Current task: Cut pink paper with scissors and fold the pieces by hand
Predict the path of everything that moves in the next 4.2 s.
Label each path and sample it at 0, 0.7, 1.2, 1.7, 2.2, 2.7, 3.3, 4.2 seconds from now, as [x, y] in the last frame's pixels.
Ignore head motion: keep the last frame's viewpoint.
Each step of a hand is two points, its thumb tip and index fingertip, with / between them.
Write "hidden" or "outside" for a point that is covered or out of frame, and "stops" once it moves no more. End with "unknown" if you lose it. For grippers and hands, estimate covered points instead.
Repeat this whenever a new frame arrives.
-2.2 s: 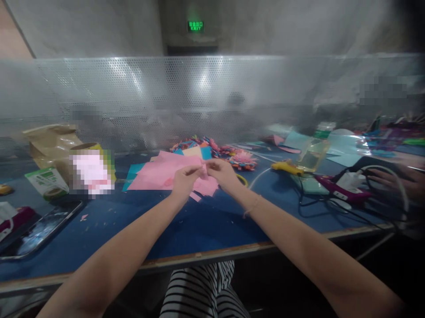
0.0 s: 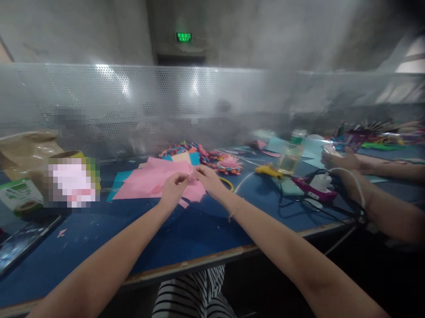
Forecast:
left hand: [192, 178]/[192, 179] [191, 178]/[189, 179] [189, 176]/[191, 176] [187, 175]/[185, 177] [192, 178]/[192, 174] [192, 177]/[192, 174] [192, 177]/[192, 178] [190, 175]/[189, 170]
right hand: [194, 172]/[195, 175] [194, 171]/[195, 175] [193, 173]/[191, 173] [196, 176]/[188, 172] [202, 175]/[191, 173] [201, 174]/[197, 172] [203, 173]/[197, 173] [193, 175]/[189, 175]

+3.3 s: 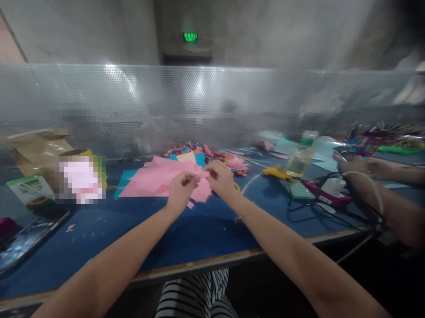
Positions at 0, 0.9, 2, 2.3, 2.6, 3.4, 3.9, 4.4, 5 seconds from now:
small pink paper piece: [203, 175] [198, 175] [197, 173] [195, 173] [194, 174] [193, 175] [195, 175] [194, 178] [194, 179]
left hand: [198, 177]/[198, 178] [196, 175]/[195, 170] [194, 174]/[194, 171] [193, 173]/[193, 171] [193, 174]/[192, 173] [192, 173]/[191, 172] [193, 173]/[193, 174] [193, 175]/[192, 177] [194, 177]/[193, 179]
right hand: [209, 173]/[203, 173] [199, 175]/[195, 175] [201, 176]/[196, 174] [197, 175]/[195, 175] [195, 176]/[197, 181] [195, 173]/[194, 174] [196, 172]/[196, 176] [195, 177]/[195, 182] [195, 176]/[197, 180]

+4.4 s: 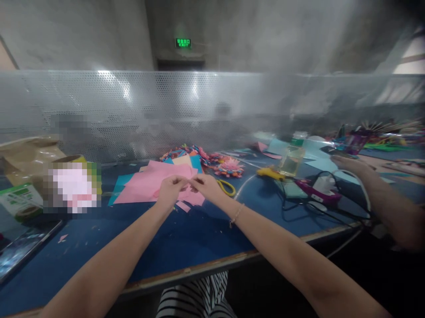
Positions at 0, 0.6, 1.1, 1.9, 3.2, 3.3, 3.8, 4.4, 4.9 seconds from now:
left hand: [189, 179]/[188, 181] [190, 181]/[189, 183] [192, 184]/[189, 188] [188, 183]/[187, 189] [187, 184]/[186, 187] [187, 184]/[186, 188] [188, 181]/[188, 185] [189, 183]/[190, 185] [190, 192]/[190, 194]

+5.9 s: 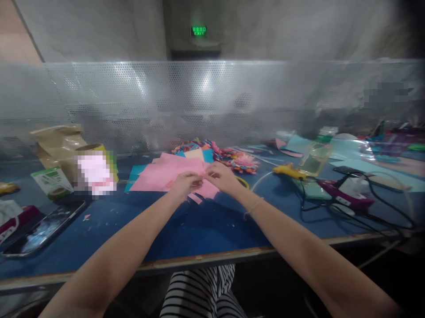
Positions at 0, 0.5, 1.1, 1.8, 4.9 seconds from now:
small pink paper piece: [204, 178] [206, 178] [206, 179] [206, 181] [189, 161]
left hand: [203, 178]/[199, 178] [205, 178]/[203, 179] [207, 180]/[205, 182] [206, 182]/[203, 183] [191, 163]/[192, 161]

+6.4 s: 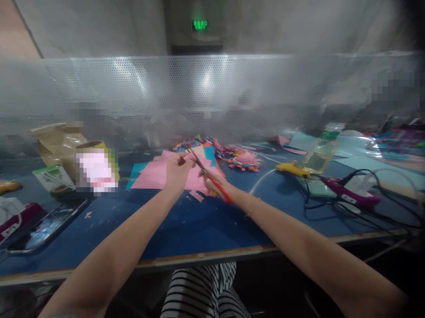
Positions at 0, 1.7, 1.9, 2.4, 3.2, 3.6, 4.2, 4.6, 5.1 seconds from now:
small pink paper piece: [190, 158] [189, 158] [189, 158] [189, 158] [189, 158] [188, 159] [196, 166] [204, 171] [205, 171]
scissors with red and yellow handles: [209, 176] [208, 175] [208, 175] [208, 175] [208, 175] [218, 171] [232, 174] [245, 178] [245, 178]
left hand: [191, 163]/[193, 157] [192, 160]/[195, 157] [192, 161]/[195, 157] [192, 161]/[194, 157] [193, 159]/[193, 157] [192, 159]/[191, 157] [199, 167]/[196, 165] [205, 174]/[202, 173] [204, 169]/[202, 171]
right hand: [205, 179]/[200, 178] [205, 180]/[200, 179] [206, 180]/[200, 179] [206, 180]/[200, 179] [203, 179]/[200, 178] [213, 171]/[215, 161] unknown

